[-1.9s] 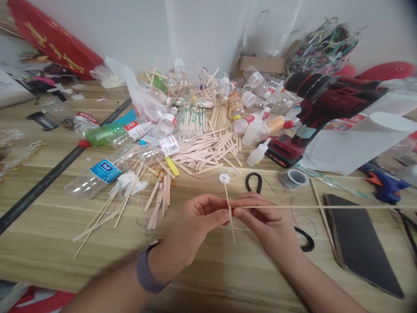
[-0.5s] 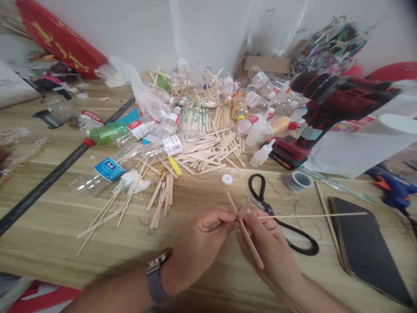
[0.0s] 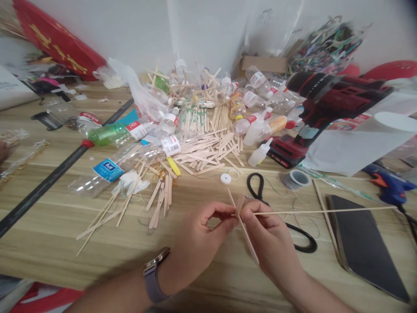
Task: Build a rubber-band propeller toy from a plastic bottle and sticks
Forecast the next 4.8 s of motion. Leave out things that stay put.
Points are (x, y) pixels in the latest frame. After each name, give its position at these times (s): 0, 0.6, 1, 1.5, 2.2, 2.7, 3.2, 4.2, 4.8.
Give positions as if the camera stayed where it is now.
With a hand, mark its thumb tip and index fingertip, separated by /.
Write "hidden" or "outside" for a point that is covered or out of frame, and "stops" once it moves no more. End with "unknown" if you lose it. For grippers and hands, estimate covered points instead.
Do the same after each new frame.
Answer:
wooden skewer with crossed popsicle-stick propeller: (295, 212) (296, 223) (295, 229) (296, 231) (293, 238) (274, 262) (277, 262) (292, 200) (283, 195)
left hand: (236, 217)/(237, 213) (243, 216)/(244, 212) (249, 225)/(243, 216) (245, 229)/(244, 226) (246, 233)/(244, 222) (241, 244)/(239, 234) (239, 240)/(238, 232) (237, 219)/(227, 213) (204, 185)/(198, 182)
right hand: (242, 210)/(241, 220) (238, 215)/(239, 221) (237, 217)/(239, 228) (239, 217)/(246, 234) (240, 222)/(242, 235) (244, 238)/(241, 251) unknown

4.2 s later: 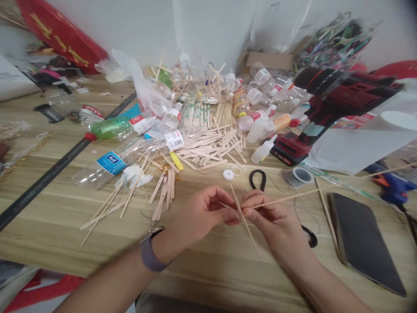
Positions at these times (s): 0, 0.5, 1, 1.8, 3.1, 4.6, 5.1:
wooden skewer with crossed popsicle-stick propeller: (296, 195) (286, 191) (294, 188) (283, 190) (283, 184) (286, 196) (285, 199)
left hand: (240, 212)/(231, 207) (209, 179)/(202, 176) (212, 183)/(206, 179) (213, 184)/(208, 180) (216, 182)/(214, 189) (230, 200)/(235, 209) (231, 206)/(235, 211)
right hand: (243, 206)/(242, 212) (236, 202)/(235, 210) (236, 205)/(234, 212) (238, 204)/(235, 211) (236, 199)/(234, 206) (233, 198)/(230, 200) (236, 202)/(230, 205)

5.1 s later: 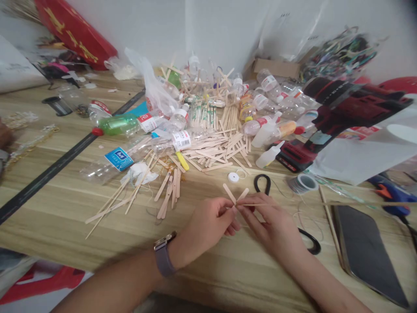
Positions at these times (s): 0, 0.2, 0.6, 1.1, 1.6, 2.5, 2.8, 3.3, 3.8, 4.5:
wooden skewer with crossed popsicle-stick propeller: (293, 204) (287, 197) (284, 197) (287, 185) (282, 182) (283, 180) (285, 179) (272, 169) (246, 172) (246, 172)
left hand: (238, 208)/(241, 214) (232, 199)/(229, 202) (225, 191)/(227, 201) (223, 189)/(227, 193) (256, 221)/(254, 211) (261, 234)/(257, 229) (260, 234)/(258, 235) (254, 222)/(254, 226) (243, 207)/(243, 209) (241, 210)/(246, 212)
right hand: (242, 205)/(236, 207) (245, 203)/(241, 206) (241, 205)/(237, 209) (245, 201)/(245, 208) (257, 212)/(262, 221) (257, 215)/(255, 221) (256, 218)/(254, 222) (254, 213)/(253, 218) (250, 214)/(243, 208) (254, 213)/(243, 210)

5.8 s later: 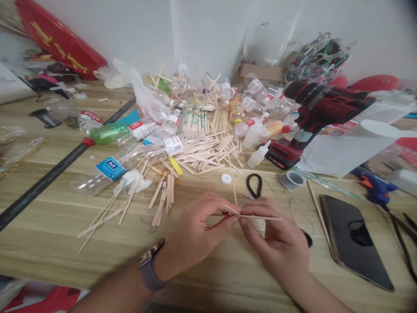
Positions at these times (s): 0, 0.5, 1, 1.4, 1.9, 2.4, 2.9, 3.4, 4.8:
wooden skewer with crossed popsicle-stick propeller: (233, 183) (234, 187) (234, 190) (234, 189) (233, 182) (244, 201) (234, 226) (261, 246) (277, 239)
left hand: (236, 216)/(243, 217) (239, 220)/(245, 221) (240, 221)/(245, 222) (241, 222)/(246, 222) (236, 215)/(238, 215) (237, 253)/(234, 251) (179, 283)/(177, 289) (203, 277)/(196, 278) (218, 269)/(214, 241)
right hand: (242, 216)/(239, 216) (243, 219)/(243, 220) (243, 220)/(242, 220) (244, 219)/(243, 221) (253, 211)/(241, 212) (240, 219)/(223, 223) (216, 248)/(199, 245) (241, 255)/(225, 266) (254, 246)/(234, 260)

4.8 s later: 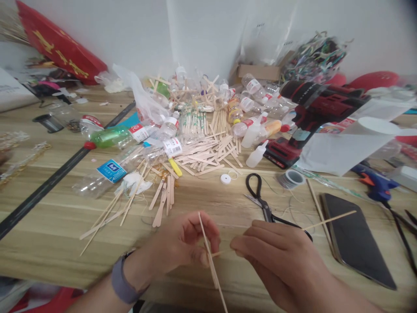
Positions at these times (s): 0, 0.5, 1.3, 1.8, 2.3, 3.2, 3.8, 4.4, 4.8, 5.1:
wooden skewer with crossed popsicle-stick propeller: (274, 237) (278, 233) (244, 187) (222, 168) (217, 169) (217, 169) (217, 169) (217, 169) (224, 166) (232, 163)
white bottle cap with a hole: (225, 179) (225, 179) (225, 179) (225, 179) (225, 179) (225, 179) (225, 185) (213, 193) (210, 194) (218, 202)
clear plastic bottle with white and red label: (171, 148) (171, 148) (171, 148) (171, 148) (171, 148) (183, 158) (195, 167) stops
left hand: (216, 266)/(213, 240) (212, 250)/(206, 245) (217, 191)/(217, 196) (215, 193)/(212, 210) (190, 177)/(193, 176) (183, 162)/(175, 146) (215, 189)/(215, 174) (219, 187)/(215, 186) (216, 193)/(209, 186) (225, 202)/(220, 195)
right hand: (251, 244)/(232, 258) (248, 236)/(232, 242) (243, 183)/(236, 189) (217, 161)/(221, 160) (225, 166)/(226, 169) (237, 192)/(232, 195) (224, 189)/(224, 185) (224, 177)/(216, 177) (219, 167)/(217, 169) (230, 169)/(225, 168)

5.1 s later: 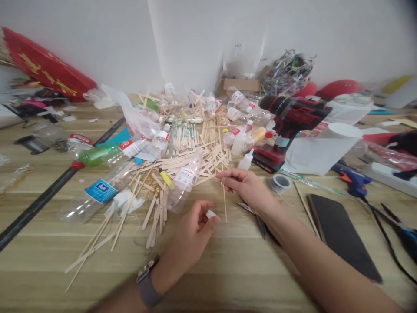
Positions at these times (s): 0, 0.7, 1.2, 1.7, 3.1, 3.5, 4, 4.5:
wooden skewer with crossed popsicle-stick propeller: (222, 174) (225, 155) (241, 147) (234, 152) (226, 193) (224, 192) (227, 197) (222, 189)
white bottle cap with a hole: (212, 215) (220, 214) (225, 224) (224, 222) (226, 192) (226, 167) (229, 168) (223, 155)
left hand: (218, 214)/(214, 207) (222, 206)/(219, 206) (237, 223)/(228, 215) (235, 221)/(227, 215) (225, 225)/(222, 223) (230, 245)/(226, 247) (232, 251)/(230, 253) (235, 224)/(225, 222)
right hand: (221, 180)/(216, 179) (222, 179)/(216, 178) (234, 175)/(228, 175) (228, 184)/(222, 183) (220, 194)/(218, 184) (222, 169)/(226, 166) (222, 169)/(219, 171) (217, 188)/(216, 192)

